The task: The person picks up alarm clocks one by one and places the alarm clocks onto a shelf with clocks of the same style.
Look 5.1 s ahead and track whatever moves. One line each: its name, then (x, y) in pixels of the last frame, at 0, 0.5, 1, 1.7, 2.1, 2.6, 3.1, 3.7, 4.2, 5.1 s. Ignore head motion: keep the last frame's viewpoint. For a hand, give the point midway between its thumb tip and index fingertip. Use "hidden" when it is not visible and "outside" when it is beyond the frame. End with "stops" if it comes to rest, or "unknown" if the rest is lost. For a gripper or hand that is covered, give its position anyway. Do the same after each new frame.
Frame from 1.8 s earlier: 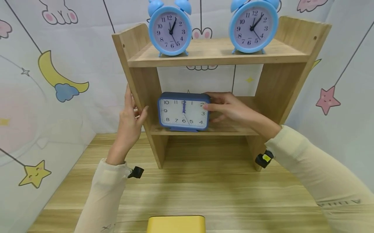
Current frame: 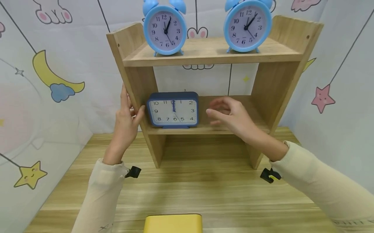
yellow rectangular alarm clock: (173, 225) (173, 225) (173, 225) (173, 225) (173, 226) (173, 226) (178, 226) (189, 225) (198, 221) (214, 204)
right hand: (205, 109) (211, 135) (211, 169) (193, 220) (191, 225) (192, 222) (197, 219) (208, 216) (217, 210) (233, 194)

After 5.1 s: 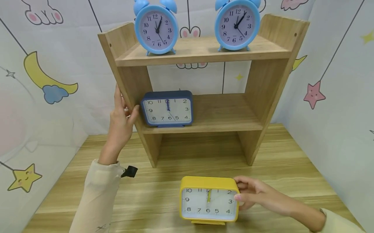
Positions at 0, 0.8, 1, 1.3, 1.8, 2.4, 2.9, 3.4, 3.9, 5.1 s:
yellow rectangular alarm clock: (209, 201) (222, 177) (224, 172) (226, 163) (229, 152) (229, 138) (228, 128) (226, 121) (224, 117) (223, 109)
right hand: (228, 190) (241, 169) (243, 165) (245, 158) (247, 148) (246, 132) (245, 120) (242, 112) (240, 105) (237, 95)

